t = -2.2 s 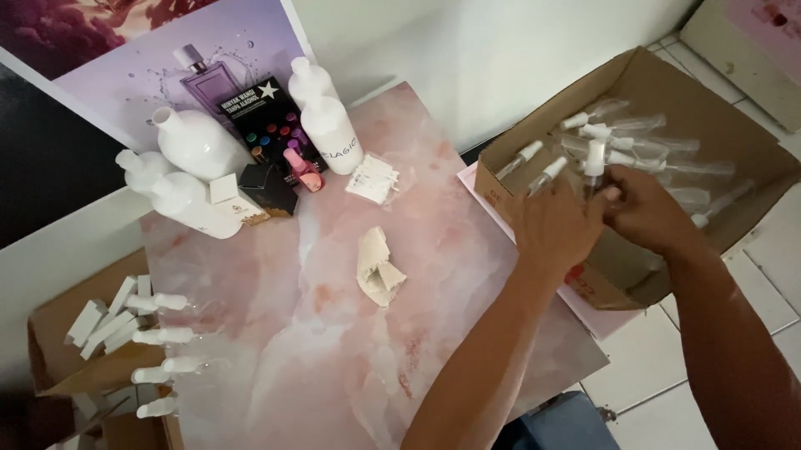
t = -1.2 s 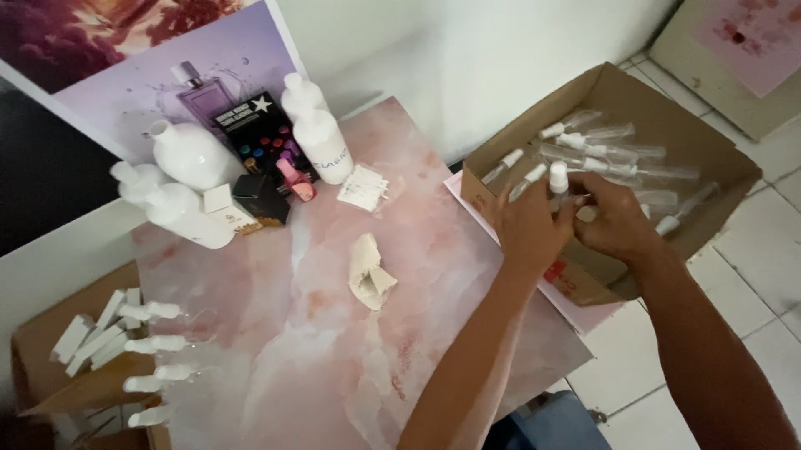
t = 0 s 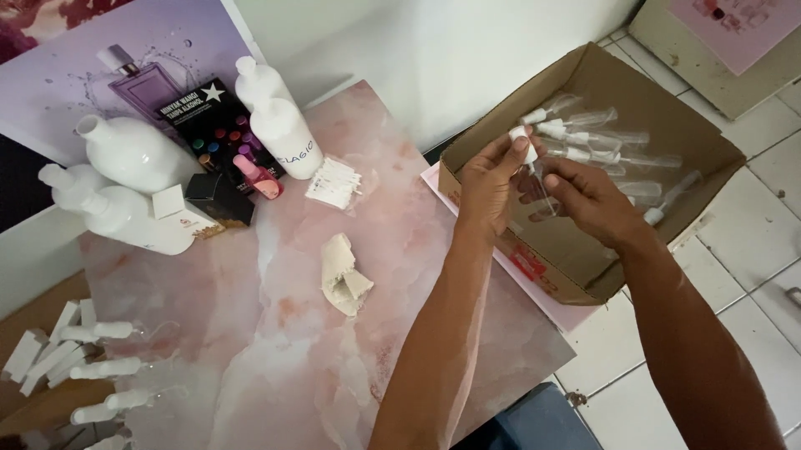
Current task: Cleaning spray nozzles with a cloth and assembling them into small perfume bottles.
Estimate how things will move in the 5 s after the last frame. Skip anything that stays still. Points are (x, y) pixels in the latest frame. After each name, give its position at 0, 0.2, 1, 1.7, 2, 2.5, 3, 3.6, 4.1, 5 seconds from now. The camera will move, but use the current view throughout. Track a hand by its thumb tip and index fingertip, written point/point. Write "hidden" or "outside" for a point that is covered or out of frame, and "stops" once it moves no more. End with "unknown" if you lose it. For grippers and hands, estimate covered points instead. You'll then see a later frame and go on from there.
small clear perfume bottle: (539, 190) (540, 190) (484, 194) (282, 310) (274, 333) (285, 351) (288, 354) (286, 356) (281, 360) (281, 343)
white spray nozzle with dip tube: (523, 144) (523, 145) (470, 162) (259, 292) (252, 302) (278, 306) (288, 307) (284, 310) (292, 314) (268, 301)
small clear plastic cap: (519, 135) (518, 136) (464, 155) (246, 290) (240, 301) (270, 301) (282, 300) (271, 307) (287, 306) hidden
left hand: (532, 138)/(530, 127) (528, 138)/(530, 126) (461, 172)/(462, 137) (260, 304)/(259, 281) (243, 314)/(264, 292) (273, 310)/(293, 308) (281, 310)/(299, 316) (287, 315)/(299, 317) (288, 319)/(300, 321) (258, 312)/(282, 298)
right hand: (538, 173)/(517, 166) (539, 173)/(516, 164) (482, 200)/(491, 152) (275, 319)/(272, 291) (284, 306)/(277, 311) (273, 312)/(275, 307) (287, 298)/(280, 293) (270, 312)/(263, 296) (290, 314)/(282, 296) (375, 238)/(371, 221)

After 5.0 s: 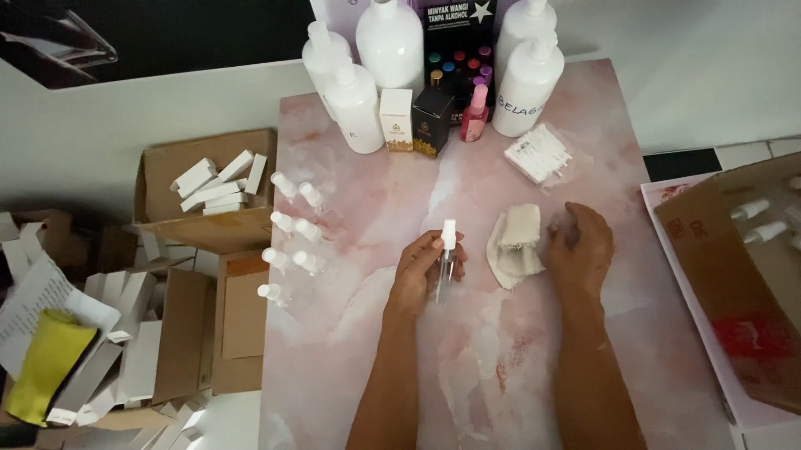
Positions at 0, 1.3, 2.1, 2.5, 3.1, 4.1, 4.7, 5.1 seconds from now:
small clear perfume bottle: (444, 278) (448, 261) (464, 279) (460, 266) (464, 272) (468, 279) stops
white spray nozzle with dip tube: (449, 234) (445, 216) (444, 245) (438, 237) (441, 237) (448, 244) (442, 241) (440, 238)
cream cloth: (514, 245) (497, 347) stops
left hand: (440, 240)/(460, 238) (438, 237)/(443, 221) (443, 247)/(453, 231) (447, 242)/(441, 233) (446, 240)/(441, 236) (456, 247)/(449, 244) (450, 243)/(444, 245) (446, 239)/(437, 240)
right hand: (559, 224)/(567, 205) (471, 316)/(465, 312) (463, 295)/(457, 268) (460, 270)/(455, 258) (450, 293)/(442, 261) (461, 288)/(441, 249) (456, 275)/(459, 262) (448, 269)/(456, 264)

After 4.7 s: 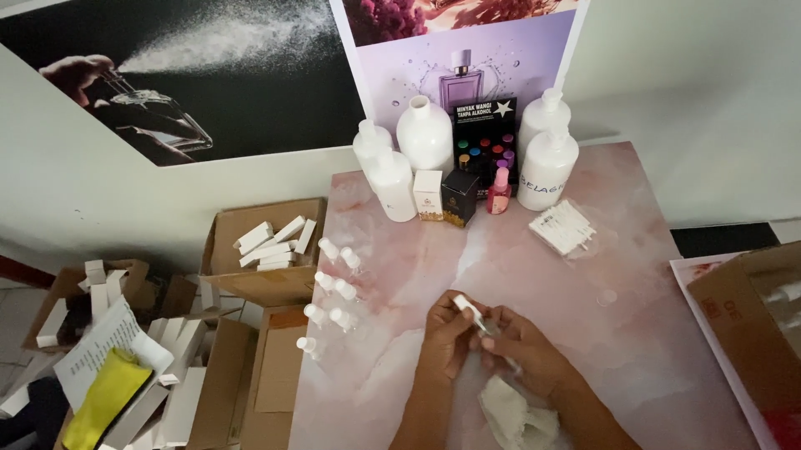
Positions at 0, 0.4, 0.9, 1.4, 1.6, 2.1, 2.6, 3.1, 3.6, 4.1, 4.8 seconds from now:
small clear perfume bottle: (496, 341) (491, 345) (511, 333) (527, 335) (500, 336) (472, 308) (477, 316) (505, 327) (459, 320) (458, 308) (454, 310)
white spray nozzle with dip tube: (466, 306) (464, 303) (431, 286) (445, 288) (479, 299) (557, 290) stops
cream cloth: (516, 416) (516, 416) (516, 416) (516, 416) (516, 416) (516, 416) (516, 416) (516, 416) (504, 403) (486, 317) (508, 326)
left hand: (474, 308)/(468, 309) (470, 304)/(462, 305) (431, 285)/(432, 283) (454, 288)/(446, 283) (493, 305)/(478, 293) (493, 307)/(488, 291) (493, 314)/(489, 299) (506, 332)/(514, 306) (441, 299)/(468, 295) (482, 319)/(464, 287) (476, 320)/(469, 290)
right hand: (479, 341)/(484, 327) (472, 334)/(480, 329) (493, 323)/(483, 315) (503, 327)/(508, 314) (491, 342)/(484, 314) (536, 324)/(559, 305) (532, 329)/(556, 312) (521, 318)/(504, 303) (499, 429)/(508, 381) (491, 302)/(487, 298) (520, 295)/(518, 310)

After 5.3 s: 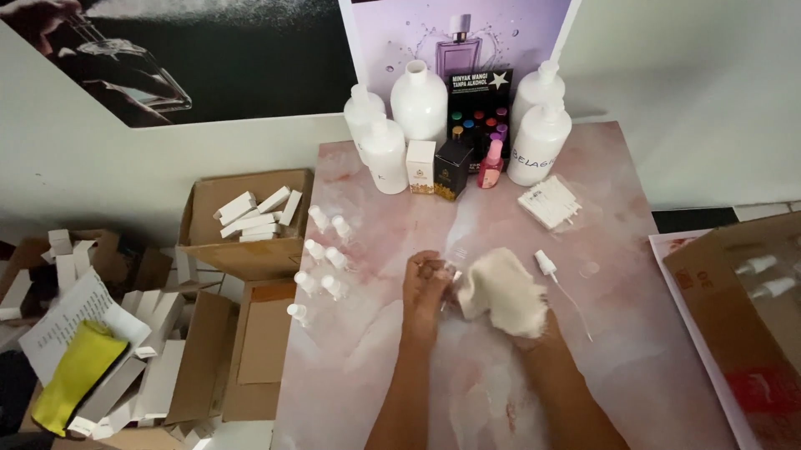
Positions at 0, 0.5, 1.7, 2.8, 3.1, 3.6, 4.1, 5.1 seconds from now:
small clear perfume bottle: (444, 278) (460, 293) hidden (456, 257) (467, 284) (468, 282) (470, 279) (436, 290)
cream cloth: (503, 291) (485, 287) (477, 306) (473, 274) (490, 271) (482, 265) (482, 287) (461, 301)
left hand: (444, 273)/(434, 255) (448, 267)/(455, 289) (452, 272)/(454, 290) (451, 271)/(447, 261) (469, 281)/(473, 276) (462, 300)/(461, 279) (486, 286)/(486, 265) (416, 262)/(434, 254)
right hand: (495, 269)/(492, 272) (478, 282)/(476, 274) (491, 266)/(491, 289) (462, 289)/(448, 283) (497, 265)/(464, 257) (484, 268)/(467, 262) (486, 278)/(481, 301) (463, 279)/(452, 307)

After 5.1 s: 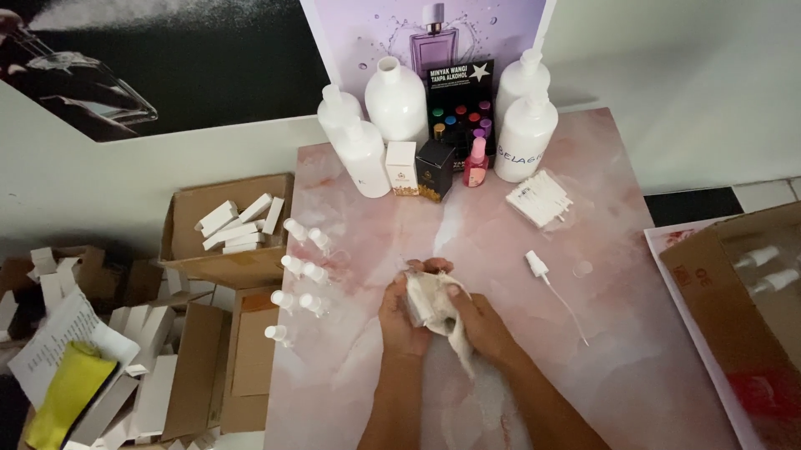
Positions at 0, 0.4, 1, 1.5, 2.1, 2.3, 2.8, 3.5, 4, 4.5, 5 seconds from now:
small clear perfume bottle: (422, 301) (421, 286) (441, 268) (451, 277) (436, 269) (423, 263) (458, 275) (439, 268) (444, 281) (448, 293) (449, 306)
cream cloth: (448, 312) (467, 284) (481, 266) (472, 281) (485, 260) (437, 268) (479, 262) (475, 266) (445, 274) (461, 278) (463, 288)
left hand: (399, 273)/(418, 264) (402, 267)/(411, 252) (436, 270)/(430, 263) (457, 279)/(453, 272) (438, 274)/(415, 257) (428, 268)/(423, 250) (463, 283)/(440, 251) (436, 270)/(430, 259) (425, 267)/(447, 266) (430, 273)/(450, 291) (392, 269)/(447, 294)
right hand: (450, 288)/(442, 316) (496, 262)/(473, 270) (496, 285)/(489, 283) (484, 271)/(477, 250) (495, 259)/(492, 245) (442, 289)/(433, 264) (494, 266)/(475, 262) (480, 273)/(472, 264) (440, 295)/(441, 268) (466, 280)/(468, 287) (452, 286)/(443, 272)

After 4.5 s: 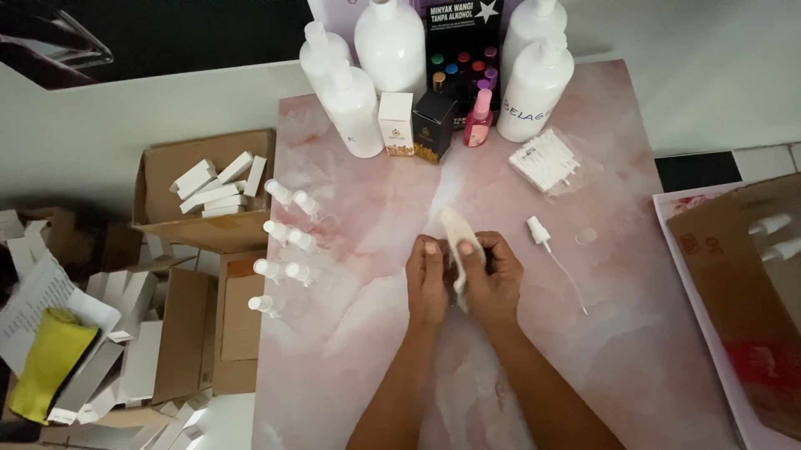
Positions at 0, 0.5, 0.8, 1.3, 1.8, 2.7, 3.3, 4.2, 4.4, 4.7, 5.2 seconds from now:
small clear perfume bottle: (446, 262) (446, 277) (452, 271) (437, 243) (419, 244) (453, 247) (450, 263) (425, 251) (426, 252) (427, 253) (435, 252)
cream cloth: (459, 246) (461, 258) (464, 248) (468, 249) (488, 234) (466, 216) (459, 233) (479, 254) (496, 255) (491, 273) (466, 251)
left hand: (427, 241)/(447, 261) (385, 237)/(444, 264) (429, 248)/(455, 255) (457, 245)/(431, 227) (441, 237)/(423, 225) (447, 246)/(447, 235) (435, 244)/(458, 259) (397, 231)/(438, 238) (403, 231)/(440, 239) (404, 233)/(441, 239) (451, 247)/(444, 240)
right hand: (464, 249)/(466, 256) (451, 256)/(441, 240) (466, 239)/(453, 247) (482, 229)/(461, 228) (524, 226)/(501, 215) (474, 239)/(469, 231) (480, 248)/(471, 226) (527, 227)/(483, 218) (515, 222)/(484, 214) (494, 228)/(468, 223) (474, 237)/(462, 232)

